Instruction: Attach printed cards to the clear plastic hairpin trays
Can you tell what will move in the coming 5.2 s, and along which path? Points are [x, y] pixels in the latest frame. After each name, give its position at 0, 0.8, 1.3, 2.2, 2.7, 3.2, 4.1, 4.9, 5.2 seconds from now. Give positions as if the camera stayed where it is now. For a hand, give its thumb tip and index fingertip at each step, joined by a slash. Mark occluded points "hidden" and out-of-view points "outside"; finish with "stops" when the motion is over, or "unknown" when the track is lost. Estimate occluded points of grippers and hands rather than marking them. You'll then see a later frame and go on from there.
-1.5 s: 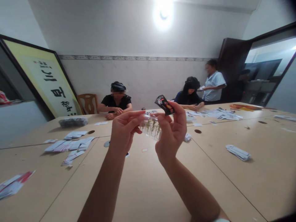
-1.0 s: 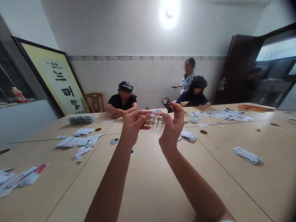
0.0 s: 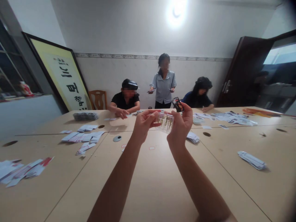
clear plastic hairpin tray: [165, 122] [149, 121] [122, 114] [148, 119] [156, 120] [160, 123] [163, 127] stops
black printed sticker card: [178, 105] [166, 105] [173, 111] [159, 116] [162, 116] [167, 120] [168, 122] stops
left hand: [160, 112]/[160, 112] [146, 113]/[144, 112] [116, 108]/[114, 108] [147, 112]/[141, 112] [160, 121]/[152, 114] [160, 120]/[156, 114] [165, 122]/[160, 117] [165, 119]/[159, 119] [167, 123]/[160, 118]
right hand: [172, 112]/[180, 105] [162, 112]/[168, 105] [172, 109]/[175, 108] [155, 116]/[160, 115] [158, 114]/[163, 114] [164, 120]/[168, 120] [167, 124]/[169, 123] stops

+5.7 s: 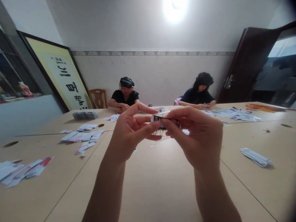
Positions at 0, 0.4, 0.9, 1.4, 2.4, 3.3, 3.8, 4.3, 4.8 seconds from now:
clear plastic hairpin tray: [160, 127] [159, 127] [160, 127] [160, 127] [159, 121] [157, 120] [158, 120] stops
black printed sticker card: [164, 121] [164, 121] [165, 121] [165, 121] [163, 116] stops
left hand: [163, 124]/[155, 116] [164, 122]/[155, 116] [162, 120]/[156, 117] [162, 120]/[156, 117] [160, 111]/[154, 114] [154, 109]/[149, 112] [157, 110]/[152, 112] stops
right hand: [164, 123]/[165, 123] [164, 124]/[166, 124] [164, 123]/[166, 124] [164, 123]/[165, 123] [160, 115]/[168, 114] [165, 109]/[168, 113] [168, 109]/[172, 113] [167, 109]/[174, 116] [167, 110]/[174, 117]

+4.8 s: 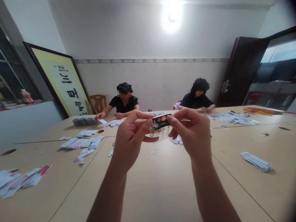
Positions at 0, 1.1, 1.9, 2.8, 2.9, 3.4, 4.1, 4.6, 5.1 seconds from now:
clear plastic hairpin tray: [160, 127] [162, 127] [158, 128] [131, 119] [126, 121] [129, 137] [132, 139] stops
black printed sticker card: [161, 121] [162, 121] [158, 123] [131, 114] [127, 118] [129, 132] [133, 137] stops
left hand: [156, 117]/[153, 121] [155, 118]/[151, 122] [160, 126]/[149, 120] [132, 115]/[127, 110] [126, 117]/[123, 114] [127, 128]/[124, 128] [121, 141]/[118, 138] [122, 154]/[120, 150] [122, 152]/[123, 147]
right hand: [166, 116]/[173, 123] [166, 116]/[179, 121] [165, 115]/[168, 118] [158, 129]/[157, 120] [159, 131]/[158, 125] [169, 131]/[168, 127] [180, 132]/[175, 124] [172, 138]/[168, 128] [166, 141]/[163, 132]

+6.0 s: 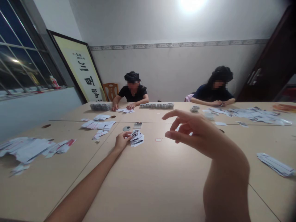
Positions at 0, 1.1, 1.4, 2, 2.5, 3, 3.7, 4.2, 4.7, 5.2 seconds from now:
black printed sticker card: [130, 135] [131, 130] [145, 120] [162, 110] [160, 115] [172, 116] [174, 111] [175, 112] [177, 113] [177, 113]
white sticker backing paper: [130, 135] [131, 130] [146, 120] [163, 109] [160, 115] [166, 116] [160, 110] [159, 111] stops
left hand: [132, 134]/[131, 133] [133, 135]/[134, 129] [141, 124]/[144, 120] [159, 115]/[160, 101] [167, 116]/[167, 103] [162, 117]/[168, 109] [158, 114]/[160, 109] [157, 115]/[158, 108] [156, 117]/[158, 110] [155, 117]/[157, 110]
right hand: [163, 134]/[161, 124] [159, 137]/[157, 123] [163, 124]/[163, 118] [170, 109]/[178, 112] [160, 113]/[165, 118] [171, 116]/[179, 120] [177, 112]/[181, 117] [179, 112]/[184, 117] [181, 109]/[186, 116] [182, 109]/[186, 116]

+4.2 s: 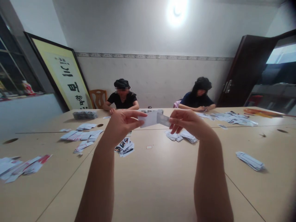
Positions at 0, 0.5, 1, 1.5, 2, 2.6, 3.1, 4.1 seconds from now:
left hand: [146, 123]/[147, 116] [146, 124]/[147, 117] [144, 124]/[147, 118] [144, 125]/[146, 118] [143, 126]/[145, 119] [143, 125]/[144, 117] [142, 124]/[142, 116] [140, 122]/[140, 114]

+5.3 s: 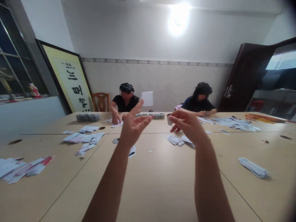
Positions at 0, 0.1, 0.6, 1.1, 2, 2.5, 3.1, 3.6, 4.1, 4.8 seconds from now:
black printed sticker card: [170, 119] [167, 120] [166, 122] [166, 124] [164, 129] [160, 125] [153, 121] [154, 121] [156, 127] [164, 136]
white sticker backing paper: [147, 99] [154, 99] [159, 101] [158, 99] [164, 105] [152, 105] [144, 99] [142, 99] [149, 103] [189, 106]
left hand: [153, 117]/[144, 100] [162, 122]/[152, 99] [168, 126]/[160, 101] [162, 123]/[160, 102] [159, 131]/[165, 103] [153, 126]/[153, 103] [161, 125]/[142, 95] [161, 127]/[141, 96] [165, 134]/[153, 99] [170, 144]/[174, 115]
right hand: [169, 116]/[171, 120] [164, 117]/[166, 121] [162, 118]/[164, 120] [158, 121]/[162, 122] [165, 124]/[167, 122] [165, 122]/[167, 123] [161, 124]/[161, 123] [162, 119]/[160, 119] [164, 118]/[166, 119] [190, 108]/[199, 98]

